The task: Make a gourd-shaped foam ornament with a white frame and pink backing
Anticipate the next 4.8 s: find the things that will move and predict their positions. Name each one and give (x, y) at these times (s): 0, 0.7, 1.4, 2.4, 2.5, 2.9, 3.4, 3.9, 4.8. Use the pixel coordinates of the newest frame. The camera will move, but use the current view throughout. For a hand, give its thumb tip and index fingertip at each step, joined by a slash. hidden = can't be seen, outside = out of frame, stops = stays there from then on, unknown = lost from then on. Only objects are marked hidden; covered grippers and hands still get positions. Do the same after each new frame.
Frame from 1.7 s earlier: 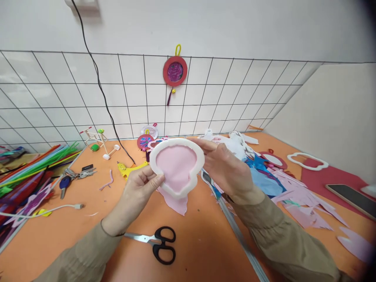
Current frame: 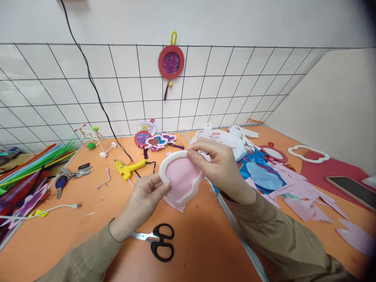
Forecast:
white gourd-shaped foam frame with pink backing: (181, 175) (183, 179) (183, 184) (159, 156) (160, 156) (153, 152) (137, 141) (146, 146) (144, 146)
black-handled scissors: (152, 237) (152, 237) (152, 237) (148, 235) (149, 238) (147, 236) (144, 272) (172, 188) (181, 172)
left hand: (174, 181)/(174, 190) (177, 181)/(172, 179) (176, 182)/(169, 187) (152, 162)/(151, 165) (153, 162)/(152, 166) (147, 158)/(146, 162) (132, 149)/(130, 153) (140, 154)/(137, 157) (137, 153)/(136, 157)
right hand: (188, 150)/(186, 158) (186, 151)/(185, 158) (183, 154)/(181, 162) (153, 264)/(154, 251) (152, 265)/(154, 251) (157, 241)/(154, 241) (164, 266)/(136, 259) (167, 206)/(160, 192) (179, 179)/(170, 177)

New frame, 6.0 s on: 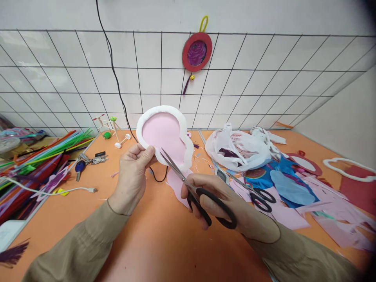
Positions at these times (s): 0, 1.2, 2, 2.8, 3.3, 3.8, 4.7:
white gourd-shaped foam frame with pink backing: (165, 138) (171, 140) (175, 142) (175, 144) (170, 141) (165, 140) (163, 139)
black-handled scissors: (190, 187) (184, 191) (182, 190) stops
left hand: (158, 145)/(156, 148) (157, 152)/(158, 150) (159, 156)/(163, 153) (160, 156)/(164, 154) (162, 151)/(161, 151) (160, 146)/(157, 151) (157, 145)/(153, 153)
right hand: (190, 201)/(187, 199) (184, 210)/(179, 200) (179, 204)/(177, 203) (174, 212)/(176, 203) (175, 211)/(176, 202) (174, 204)/(172, 198) (172, 205)/(169, 195)

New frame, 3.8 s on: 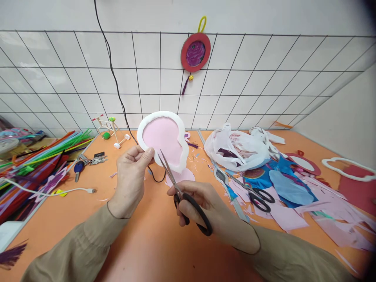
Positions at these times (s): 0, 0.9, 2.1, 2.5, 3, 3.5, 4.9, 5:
right hand: (171, 204)/(170, 198) (170, 205)/(168, 196) (172, 206)/(171, 198) (172, 207)/(171, 199) (173, 208)/(172, 199) (171, 205)/(173, 200) (171, 210)/(173, 205) (172, 209)/(172, 204)

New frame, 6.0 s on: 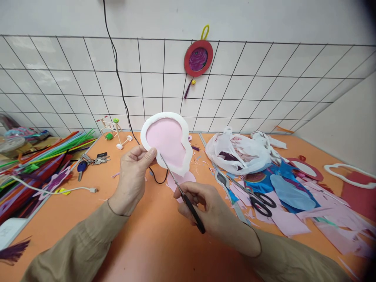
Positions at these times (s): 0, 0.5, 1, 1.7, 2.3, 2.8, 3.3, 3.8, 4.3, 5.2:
white gourd-shaped foam frame with pink backing: (167, 142) (168, 142) (168, 143) (169, 143) (170, 143) (169, 143) (170, 143) (168, 143) (173, 146) (171, 145)

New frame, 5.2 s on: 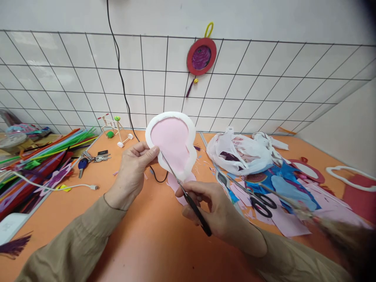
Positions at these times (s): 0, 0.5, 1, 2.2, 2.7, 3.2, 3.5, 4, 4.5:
white gourd-shaped foam frame with pink backing: (172, 144) (163, 134) (170, 149) (167, 155) (154, 136) (158, 134) (161, 138) (167, 142) (170, 144)
black-handled scissors: (185, 193) (168, 243) (164, 275) (189, 227) (171, 239) (170, 247) (188, 231) (190, 219) (189, 217)
left hand: (164, 147)/(159, 152) (156, 142)/(151, 145) (163, 154)/(157, 159) (161, 162)/(158, 163) (148, 146)/(143, 151) (152, 146)/(147, 149) (155, 148)/(151, 150) (159, 150)/(155, 154) (161, 152)/(156, 157)
right hand: (178, 209)/(178, 202) outside/(163, 263) unknown

